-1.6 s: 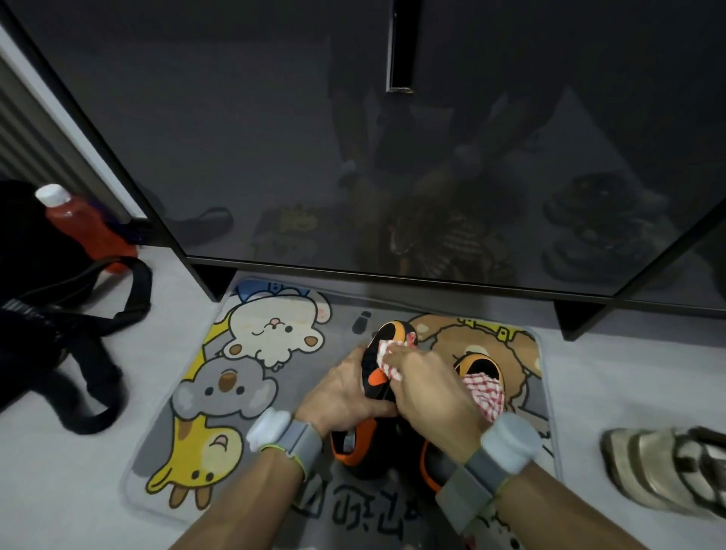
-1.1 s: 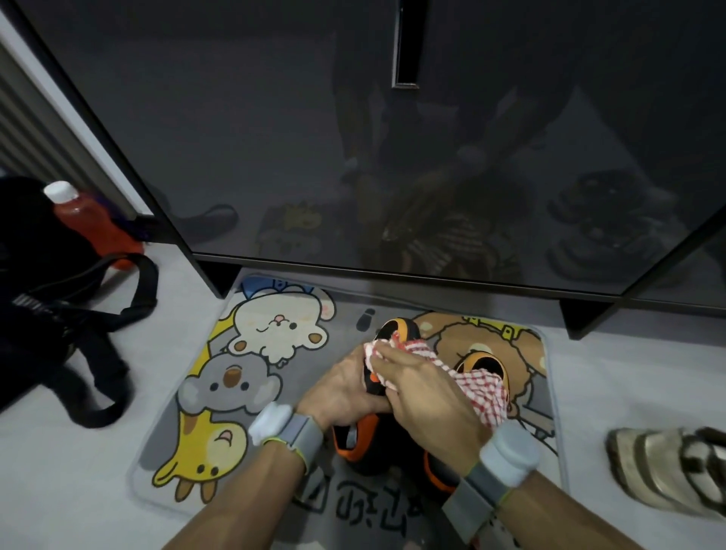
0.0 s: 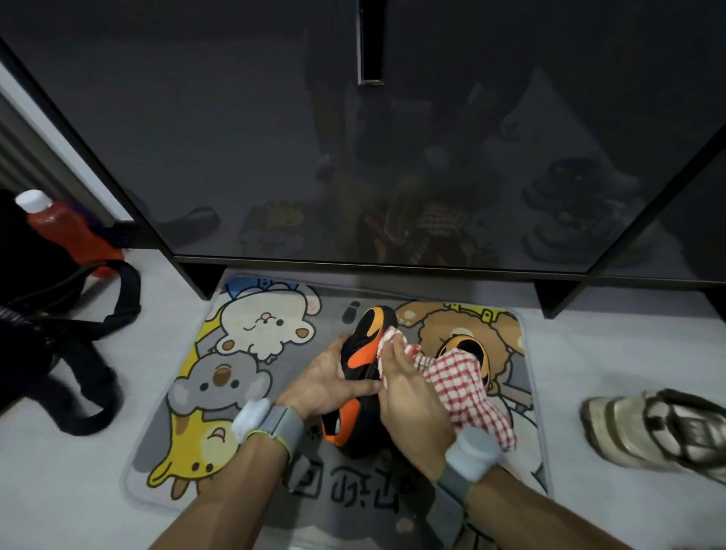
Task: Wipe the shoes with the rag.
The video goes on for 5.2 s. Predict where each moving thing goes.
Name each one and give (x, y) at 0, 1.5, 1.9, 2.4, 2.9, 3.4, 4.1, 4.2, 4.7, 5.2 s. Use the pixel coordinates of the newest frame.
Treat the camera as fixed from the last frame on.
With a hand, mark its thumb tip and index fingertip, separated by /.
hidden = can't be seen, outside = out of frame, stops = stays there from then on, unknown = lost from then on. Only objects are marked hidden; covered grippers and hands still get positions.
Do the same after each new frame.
black and orange sneaker: (361, 376) (358, 379) (357, 383) (351, 383) (349, 387) (361, 382) (372, 380) (371, 380) (370, 377) (369, 372)
red and white checkered rag: (456, 383) (448, 406) (454, 387) (453, 385) (454, 384) (463, 378) stops
left hand: (379, 382)/(357, 334) (358, 359)/(360, 326) (366, 396)/(336, 338) (348, 393)/(326, 356) (346, 381)/(328, 390) (355, 360)/(349, 359) (368, 358)/(367, 349) (367, 360)/(367, 350) (357, 363)/(359, 354) (357, 357)/(358, 349)
right hand: (385, 379)/(387, 334) (381, 448)/(368, 382) (375, 387)/(372, 326) (377, 382)/(365, 324) (372, 378)/(362, 319) (384, 370)/(370, 321) (391, 378)/(368, 333) (388, 385)/(365, 345) (399, 369)/(379, 327) (392, 372)/(379, 349)

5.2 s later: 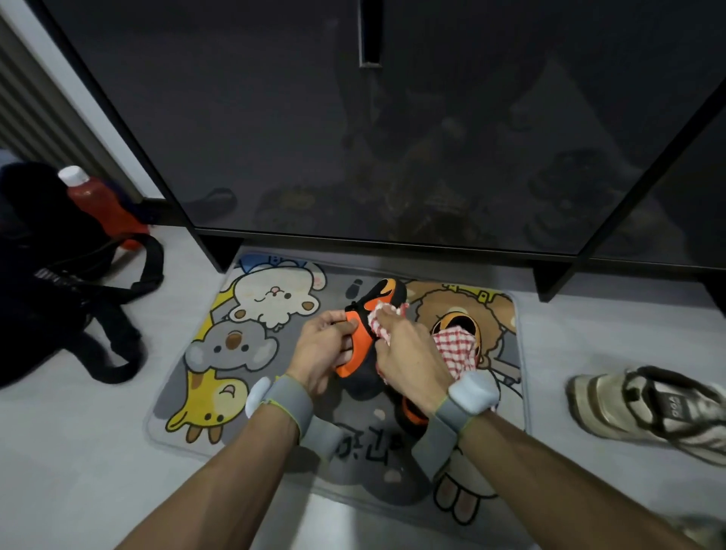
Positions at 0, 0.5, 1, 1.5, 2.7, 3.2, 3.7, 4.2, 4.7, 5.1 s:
black and orange sneaker: (365, 338) (370, 343) (364, 332) (356, 322) (362, 322) (370, 322) (370, 336) (369, 325) (372, 317) (379, 291)
red and white checkered rag: (451, 347) (451, 340) (454, 344) (449, 346) (453, 349) (413, 377) (415, 360) (457, 356) (412, 366) (421, 349)
left hand: (355, 324)/(356, 317) (365, 320)/(374, 314) (350, 309)/(356, 304) (338, 306)/(347, 303) (339, 307)/(345, 303) (348, 306)/(356, 303) (360, 317)/(365, 310) (348, 317)/(356, 312) (355, 295)/(361, 291) (400, 308)/(398, 261)
right hand: (385, 336)/(375, 316) (383, 324)/(370, 289) (389, 331)/(372, 293) (368, 337)/(350, 323) (385, 342)/(389, 352) (397, 329)/(399, 346) (398, 308)/(380, 316) (396, 343)/(376, 311) (408, 328)/(388, 312) (421, 313)/(401, 299)

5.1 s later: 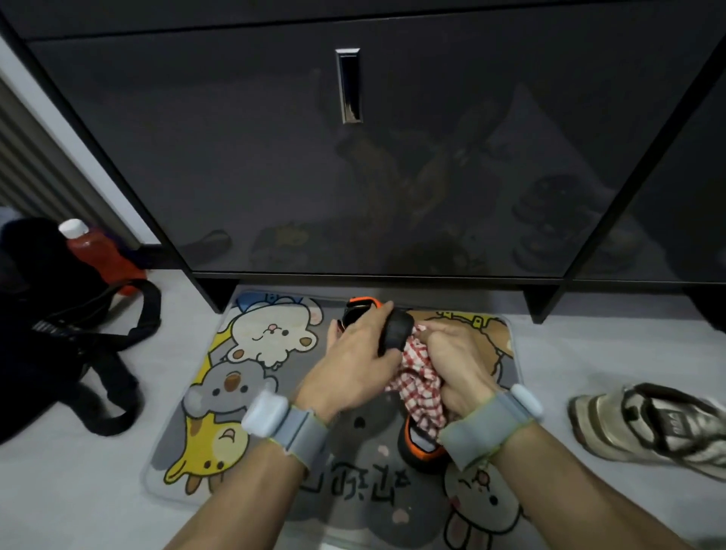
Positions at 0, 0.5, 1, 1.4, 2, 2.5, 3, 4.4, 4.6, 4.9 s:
black and orange sneaker: (374, 325) (387, 328) (390, 336) (387, 329) (385, 317) (382, 317) (377, 333) (347, 385) (347, 380) (352, 379)
red and white checkered rag: (420, 381) (446, 382) (451, 387) (480, 345) (415, 289) (413, 269) (464, 332) (440, 368) stops
left hand: (396, 341)/(391, 295) (394, 358)/(397, 293) (398, 366)/(388, 303) (403, 357)/(392, 296) (404, 344)/(386, 293) (397, 319)/(377, 289) (367, 298)/(383, 263) (331, 334)/(339, 342) (327, 335)/(332, 346) (336, 330)/(337, 342)
right hand: (417, 345)/(397, 332) (418, 305)/(396, 290) (422, 325)/(401, 318) (405, 328)/(394, 301) (408, 334)/(397, 285) (413, 311)/(397, 270) (395, 307)/(384, 267) (365, 362)/(348, 318) (383, 363)/(362, 324) (374, 360)/(363, 318)

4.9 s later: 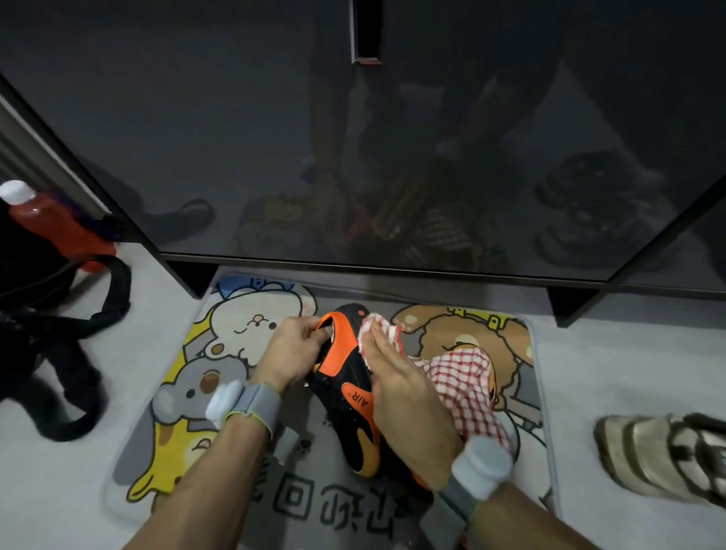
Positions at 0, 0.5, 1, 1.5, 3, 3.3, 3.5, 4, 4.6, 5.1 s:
black and orange sneaker: (348, 388) (353, 382) (349, 382) (348, 386) (348, 388) (351, 390) (349, 389) (348, 384) (351, 380) (356, 369)
red and white checkered rag: (458, 383) (463, 365) (461, 364) (457, 358) (442, 369) (448, 366) (448, 377) (451, 373) (455, 375) (458, 382)
left hand: (330, 329)/(331, 342) (341, 333)/(345, 328) (338, 332)/(346, 322) (334, 332)/(344, 323) (336, 328)/(352, 328) (334, 357)/(352, 332) (333, 356)/(347, 328) (335, 343)/(354, 320) (330, 339)/(349, 311) (373, 431)/(341, 330)
right hand: (376, 373)/(365, 321) (396, 342)/(372, 316) (379, 351)/(367, 331) (376, 338)/(355, 304) (364, 377)/(336, 339) (372, 362)/(352, 327) (368, 385)/(359, 369) (370, 373)/(359, 372) (384, 372)/(363, 332) (381, 384)/(372, 377)

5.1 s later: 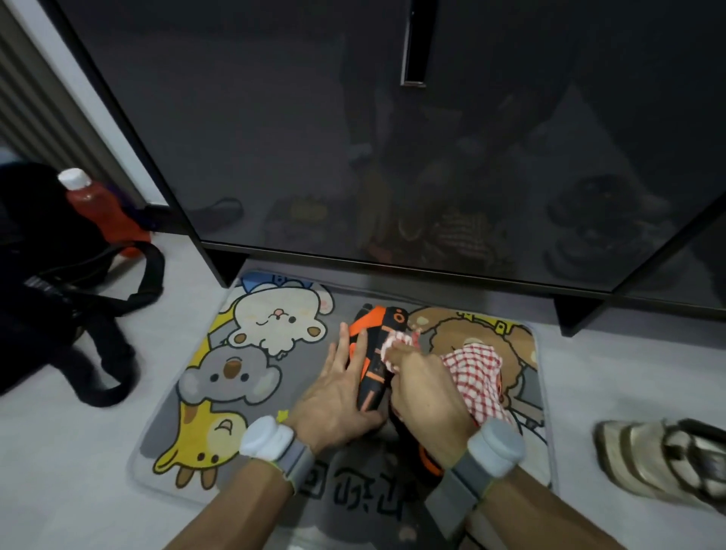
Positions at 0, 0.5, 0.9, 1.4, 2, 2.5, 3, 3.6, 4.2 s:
black and orange sneaker: (374, 358) (366, 356) (365, 356) (374, 334) (389, 336) (394, 337) (398, 335) (401, 326) (410, 324)
red and white checkered rag: (470, 374) (469, 374) (465, 376) (473, 366) (482, 369) (484, 373) (488, 372) (428, 372) (501, 387)
left hand: (387, 416)/(362, 322) (362, 417)/(341, 340) (365, 416)/(340, 347) (364, 378)/(363, 319) (377, 368)/(382, 321) (379, 363)/(390, 313) (388, 365)/(396, 316) (388, 364)/(397, 310) (391, 357)/(415, 313)
right hand: (399, 371)/(389, 366) (395, 368)/(371, 341) (390, 383)/(363, 357) (406, 357)/(381, 352) (424, 352)/(404, 355) (424, 361)/(405, 347) (416, 367)/(405, 368) (447, 354)/(415, 335) (428, 357)/(403, 322)

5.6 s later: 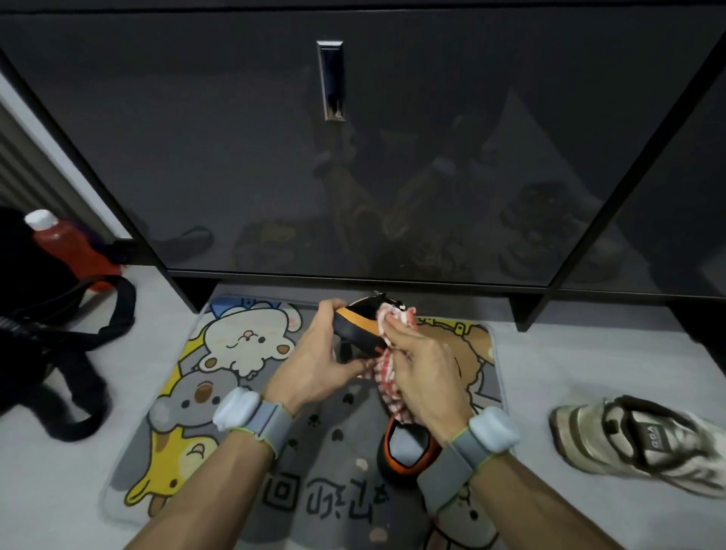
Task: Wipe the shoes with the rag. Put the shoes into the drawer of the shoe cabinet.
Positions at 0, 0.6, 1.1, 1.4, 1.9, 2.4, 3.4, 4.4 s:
black and orange sneaker: (365, 325) (359, 321) (357, 327) (367, 322) (340, 338) (359, 373) (283, 352) (283, 352)
red and white checkered rag: (390, 365) (378, 362) (375, 370) (421, 357) (435, 383) (518, 442) (481, 397) hidden
left hand: (373, 360)/(352, 305) (379, 353)/(354, 303) (369, 370)/(346, 289) (366, 363)/(329, 286) (320, 344)/(290, 326) (323, 310)/(318, 298) (350, 242)/(355, 238) (332, 95)/(346, 114)
right hand: (398, 349)/(379, 312) (398, 346)/(369, 313) (389, 337)/(358, 304) (361, 345)/(326, 311) (448, 319)/(434, 313) (510, 361)/(515, 360) (375, 194)/(384, 195) (340, 45)/(351, 48)

